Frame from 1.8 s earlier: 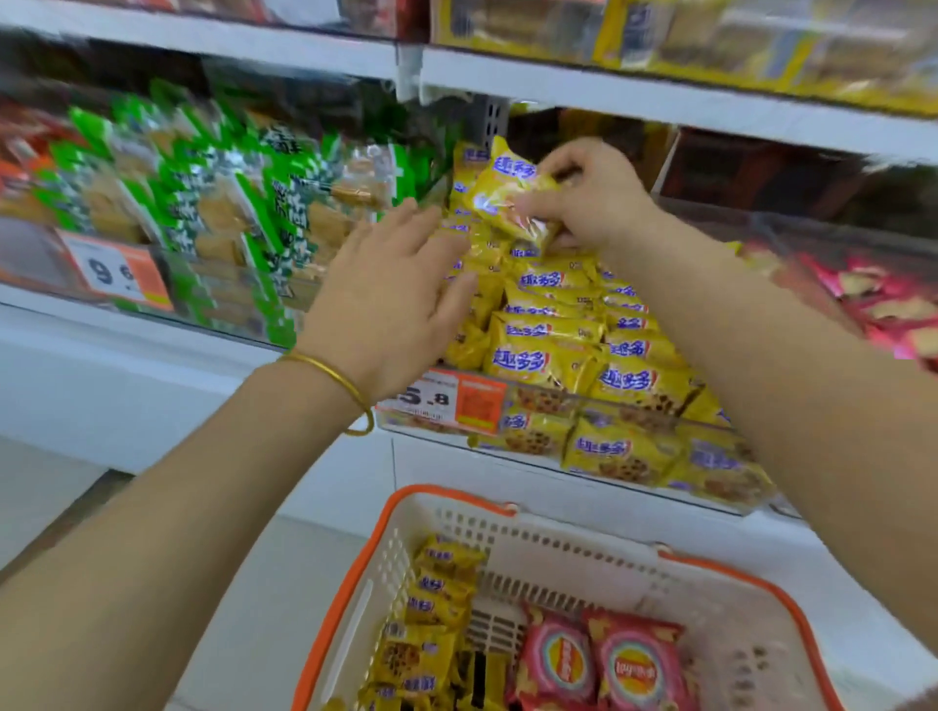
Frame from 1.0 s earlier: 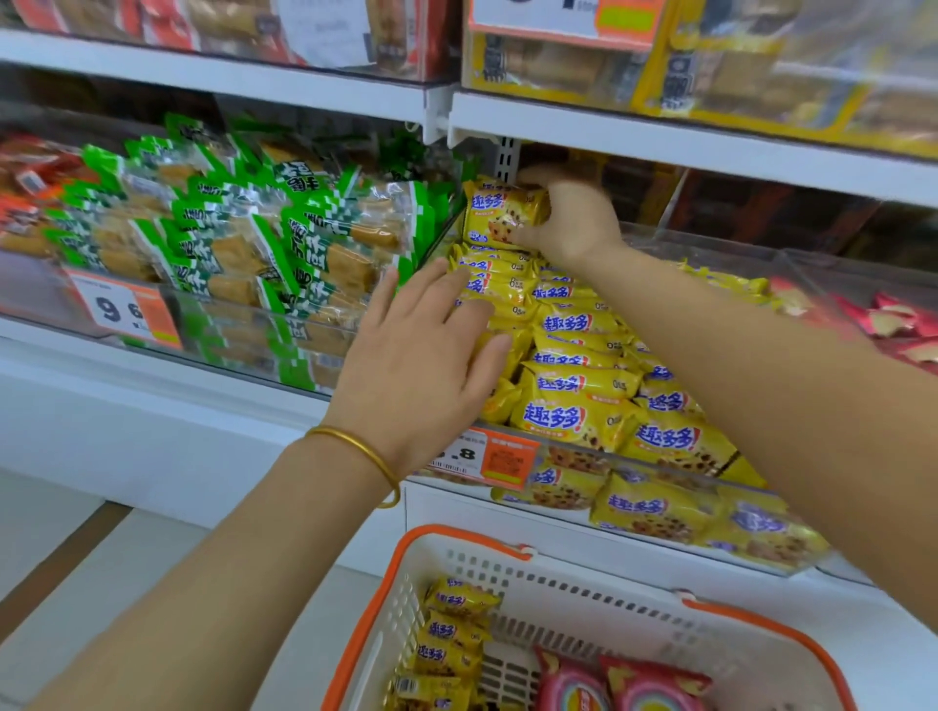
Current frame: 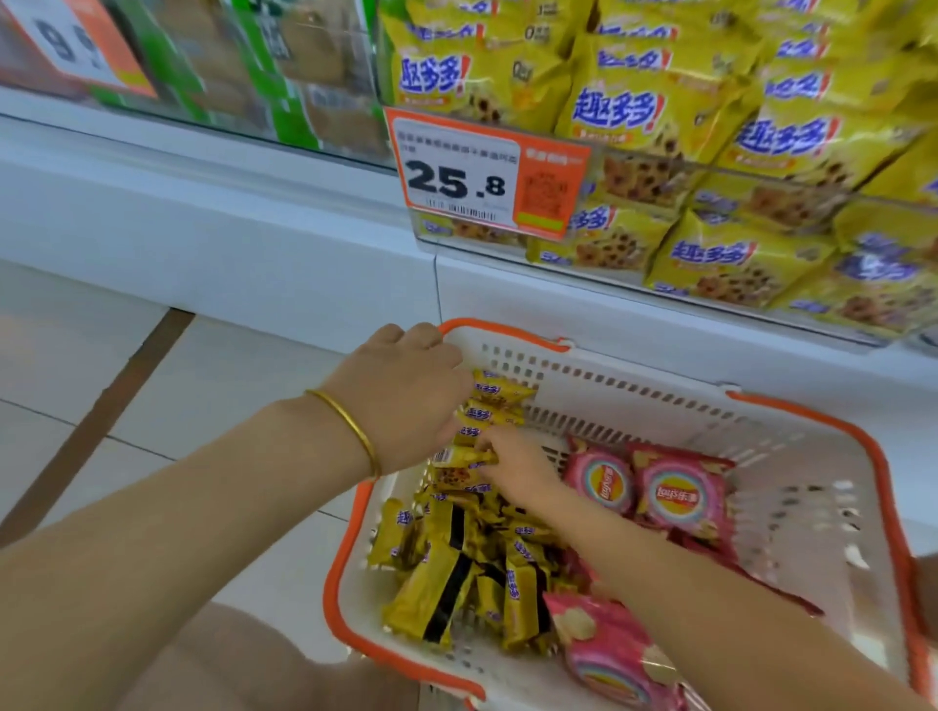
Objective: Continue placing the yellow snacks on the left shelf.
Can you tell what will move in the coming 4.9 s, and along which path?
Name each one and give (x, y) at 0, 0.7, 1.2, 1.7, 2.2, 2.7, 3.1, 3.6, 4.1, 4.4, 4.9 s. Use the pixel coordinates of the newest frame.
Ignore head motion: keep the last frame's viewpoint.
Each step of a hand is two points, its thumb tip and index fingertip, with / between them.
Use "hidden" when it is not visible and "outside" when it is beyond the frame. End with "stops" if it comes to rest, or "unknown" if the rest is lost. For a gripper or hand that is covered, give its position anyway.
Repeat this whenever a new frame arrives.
yellow cookie packet: (463, 466) (632, 323) outside outside outside outside outside outside outside hidden hidden
yellow cookie packet: (498, 390) (498, 390) (498, 390) (498, 390) (498, 390) (498, 390) (489, 387) (507, 377) outside outside outside
left hand: (473, 403)/(476, 373) (606, 338)/(598, 304) outside outside/(509, 0) outside/(521, 10) (465, 387)/(446, 386) (471, 371)/(450, 379) (505, 361)/(520, 307) outside outside/(483, 4) outside
right hand: (477, 464)/(478, 449) (760, 340)/(639, 285) outside outside outside (550, 400)/(531, 393) (511, 410)/(515, 372) (521, 388)/(525, 392) outside outside outside

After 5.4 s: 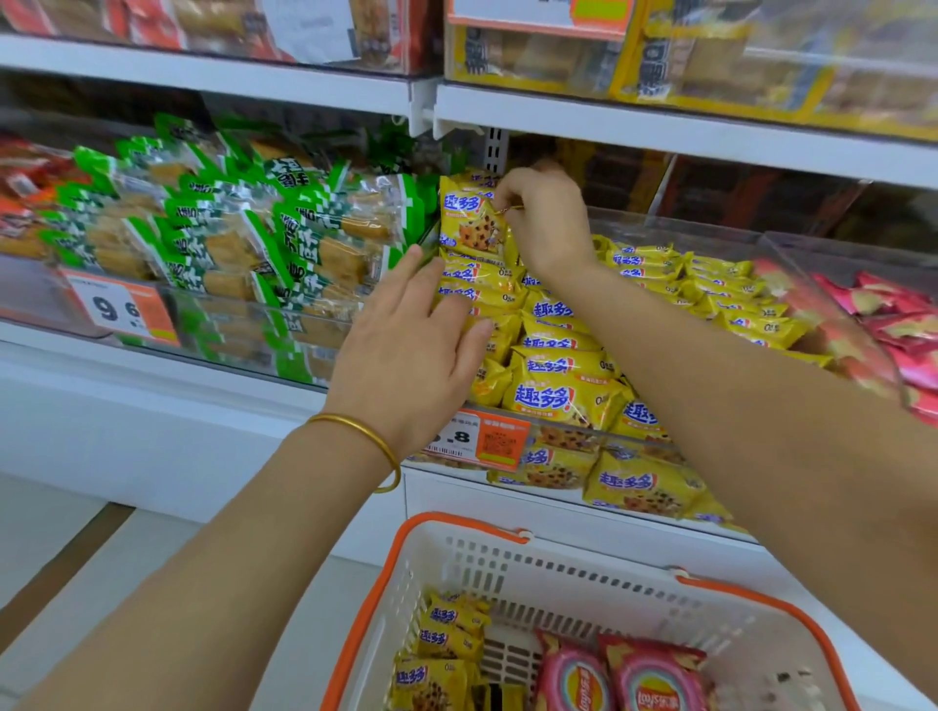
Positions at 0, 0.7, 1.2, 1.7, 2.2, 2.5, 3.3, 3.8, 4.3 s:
yellow cookie packet: (473, 220) (490, 245) (490, 245) (490, 245) hidden hidden hidden hidden hidden
yellow cookie packet: (456, 613) (456, 613) (453, 620) (505, 607) (493, 221) (469, 214) (489, 251) stops
yellow cookie packet: hidden hidden hidden hidden hidden hidden hidden (432, 684) (519, 605)
left hand: (482, 315)/(457, 314) (439, 595)/(415, 582) (441, 560)/(432, 537) (501, 555)/(495, 519) (478, 315)/(445, 292) (474, 319)/(449, 301) (466, 554)/(455, 530) (457, 559)/(458, 527) (513, 585)/(517, 530)
right hand: (517, 208)/(496, 204) (496, 595)/(472, 592) (461, 680)/(451, 670) (521, 596)/(525, 568) (487, 224)/(514, 183) (463, 216)/(480, 182) (507, 541)/(489, 536) (455, 692)/(452, 657) (520, 595)/(515, 545)

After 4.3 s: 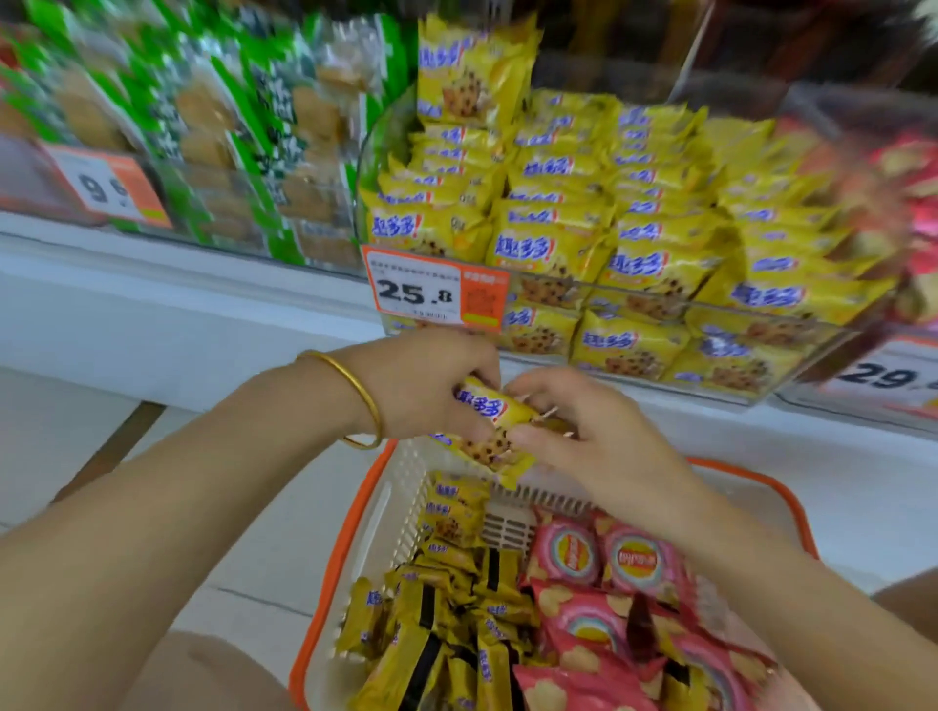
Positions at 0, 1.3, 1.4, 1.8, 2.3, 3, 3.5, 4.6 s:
yellow cookie packet: (491, 428) (458, 63) (445, 34) (445, 34) (445, 34) (445, 34) hidden hidden
yellow cookie packet: hidden hidden hidden (445, 503) (450, 493) (504, 87) (446, 108) hidden
left hand: (494, 428)/(501, 386) (462, 209)/(443, 181) (460, 275)/(448, 260) (433, 430)/(431, 413) (459, 435)/(469, 400) (429, 103)/(401, 57) (444, 148)/(430, 115) (426, 423)/(425, 407)
right hand: (499, 435)/(496, 393) (522, 68)/(499, 13) (519, 197)/(497, 174) (457, 517)/(454, 483) (462, 500)/(466, 481) (501, 85)/(517, 29) (448, 108)/(459, 60) (465, 509)/(466, 474)

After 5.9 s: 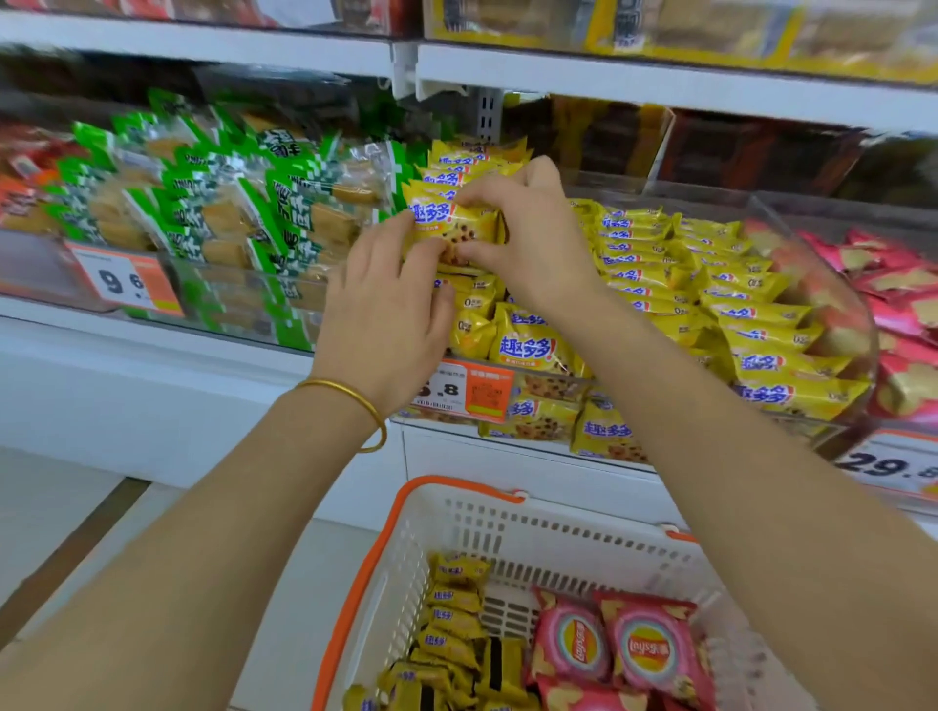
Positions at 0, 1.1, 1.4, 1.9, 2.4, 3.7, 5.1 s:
yellow cookie packet: hidden (396, 701) outside (497, 569) (505, 244) (423, 235) (423, 235)
yellow cookie packet: hidden hidden hidden outside outside outside (680, 351)
left hand: (449, 286)/(431, 260) (423, 543)/(418, 529) (432, 552)/(433, 531) (491, 561)/(489, 525) (419, 286)/(397, 202) (440, 549)/(433, 534) (640, 323)/(618, 265)
right hand: (455, 242)/(453, 190) outside/(390, 678) (400, 676)/(409, 656) (522, 521)/(477, 559) (506, 258)/(532, 201) outside/(408, 670) (654, 344)/(663, 258)

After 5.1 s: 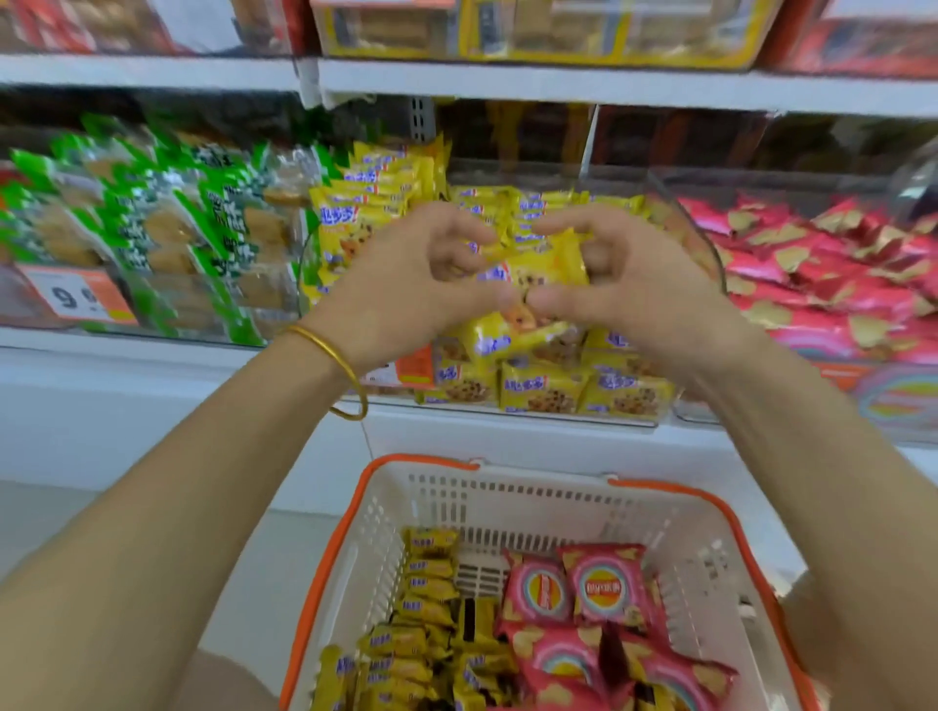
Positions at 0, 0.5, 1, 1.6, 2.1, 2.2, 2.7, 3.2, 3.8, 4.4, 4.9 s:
yellow cookie packet: (525, 298) (478, 159) (469, 160) (471, 166) (471, 166) (471, 166) (471, 166) (471, 166) (471, 166) hidden hidden
yellow cookie packet: (431, 541) (431, 541) (431, 541) (431, 541) (431, 541) (425, 538) (425, 546) (447, 516) (516, 202) (473, 169) (473, 165)
left hand: (513, 283)/(494, 236) (442, 245)/(431, 225) (439, 241)/(429, 223) (438, 423)/(441, 410) (392, 523)/(378, 522) (400, 513)/(393, 504) (407, 505)/(413, 484) (418, 493)/(422, 458) (441, 192)/(436, 151) (442, 261)/(430, 245) (448, 284)/(445, 271)
right hand: (520, 298)/(525, 227) (481, 141)/(517, 126) (468, 169)/(483, 133) (506, 393)/(486, 383) (456, 570)/(440, 557) (451, 573)/(446, 566) (449, 565)/(440, 542) (458, 519)/(467, 505) (505, 205)/(537, 180) (470, 166)/(475, 136) (521, 213)/(495, 180)

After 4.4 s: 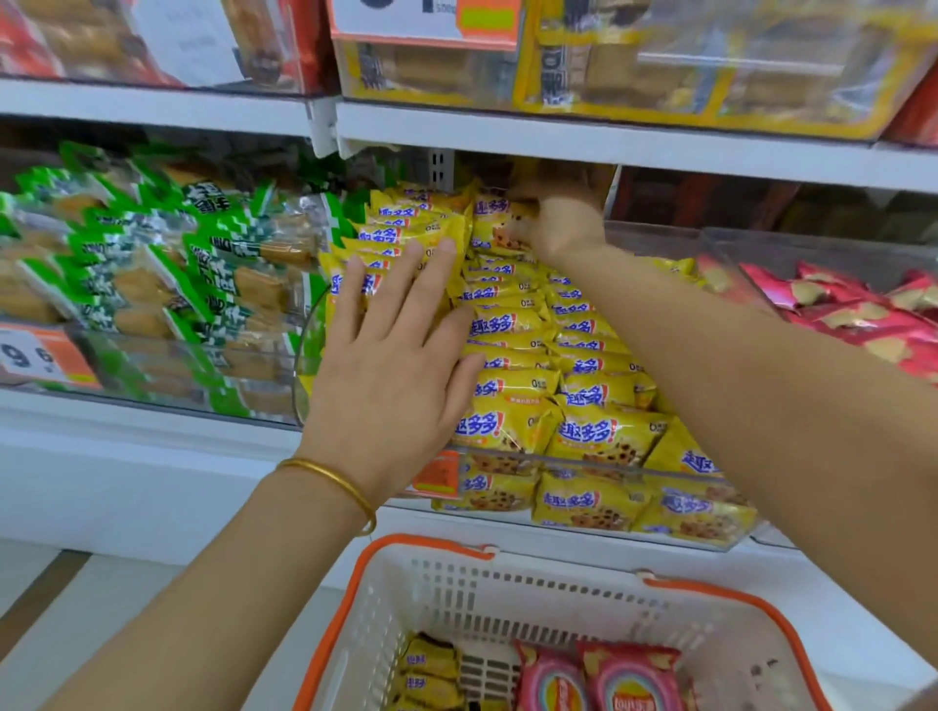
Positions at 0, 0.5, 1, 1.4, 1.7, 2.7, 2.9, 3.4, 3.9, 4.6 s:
yellow cookie packet: (503, 221) (525, 241) (525, 241) (525, 241) (525, 241) (525, 241) (525, 241) hidden hidden hidden
yellow cookie packet: (491, 705) (491, 705) (491, 705) outside (490, 695) (647, 471) (560, 265) (499, 229) (519, 243) hidden
left hand: (476, 351)/(459, 321) (493, 402)/(484, 373) outside (434, 675)/(413, 683) (440, 645)/(436, 618) (618, 484)/(589, 405) (493, 360)/(479, 297) (480, 348)/(470, 326) (491, 411)/(481, 395) (431, 678)/(421, 652)
right hand: (499, 220)/(506, 185) (578, 298)/(549, 258) (503, 701)/(491, 676) outside (496, 708)/(493, 699) (649, 517)/(714, 461) (565, 289)/(610, 251) (512, 223)/(523, 195) (570, 313)/(554, 286) (458, 700)/(415, 642)

